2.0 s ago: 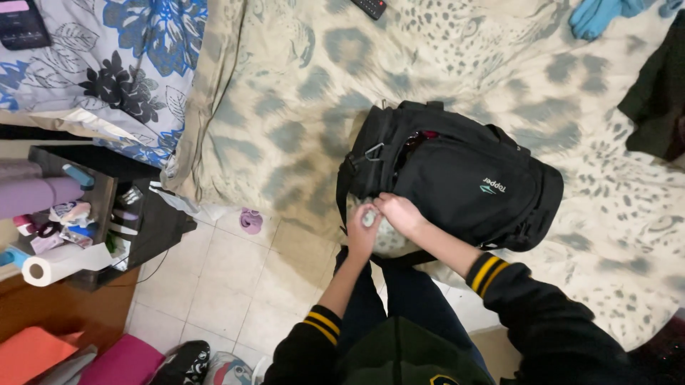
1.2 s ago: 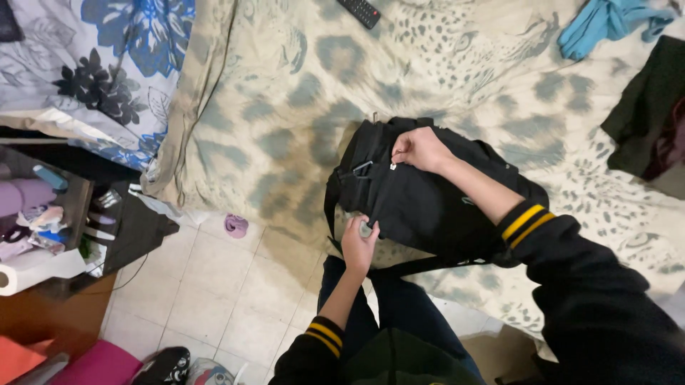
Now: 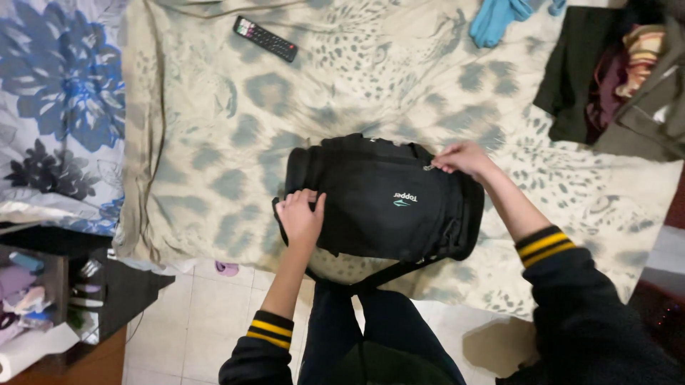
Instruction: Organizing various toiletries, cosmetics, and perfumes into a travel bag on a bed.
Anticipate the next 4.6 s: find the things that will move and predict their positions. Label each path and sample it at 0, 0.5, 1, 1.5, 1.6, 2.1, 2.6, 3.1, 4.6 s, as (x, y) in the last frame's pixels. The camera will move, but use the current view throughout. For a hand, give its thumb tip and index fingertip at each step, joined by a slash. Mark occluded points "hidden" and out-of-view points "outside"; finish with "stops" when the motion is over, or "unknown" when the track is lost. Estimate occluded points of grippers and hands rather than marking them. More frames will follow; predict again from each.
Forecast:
black Topper duffel bag: (383, 199) (394, 200) (408, 202) (417, 206) (416, 206) (417, 207) (412, 200) (410, 195) (411, 211)
left hand: (322, 195)/(314, 198) (434, 177)/(439, 168) (445, 181)/(448, 174) (446, 178)/(446, 173) (445, 176)/(445, 174) (445, 175)/(452, 171) (397, 160)/(395, 147) (392, 138)/(385, 132) (405, 238)/(398, 236)
right hand: (432, 163)/(433, 163) (451, 180)/(448, 175) (454, 181)/(452, 180) (481, 209)/(481, 202) (479, 221)/(481, 218) (449, 281)/(454, 269) (405, 254)/(425, 249) (390, 287)/(387, 285) (404, 230)/(408, 246)

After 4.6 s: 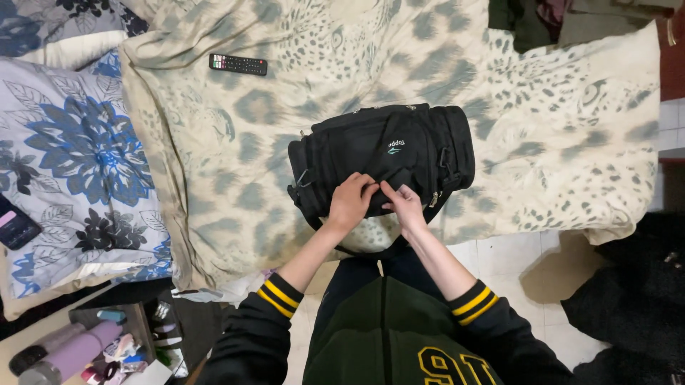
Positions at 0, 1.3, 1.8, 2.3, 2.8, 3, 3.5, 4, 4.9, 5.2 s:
black Topper duffel bag: (381, 163) (379, 160) (379, 161) (376, 160) (375, 162) (374, 163) (369, 163) stops
left hand: (377, 186)/(372, 187) (369, 164)/(376, 149) (367, 168)/(363, 153) (374, 160)/(374, 141) (364, 165)/(384, 162) (360, 164)/(374, 155) (347, 163)/(356, 164) (348, 192)/(343, 184) (351, 178)/(356, 156) (350, 172)/(356, 164)
right hand: (385, 183)/(396, 197) (381, 164)/(379, 163) (375, 170)/(375, 172) (377, 173)/(400, 150) (388, 180)/(391, 164) (382, 171)/(382, 156) (383, 161)/(387, 162) (388, 163)/(387, 149) (380, 178)/(377, 169) (381, 172)/(380, 163)

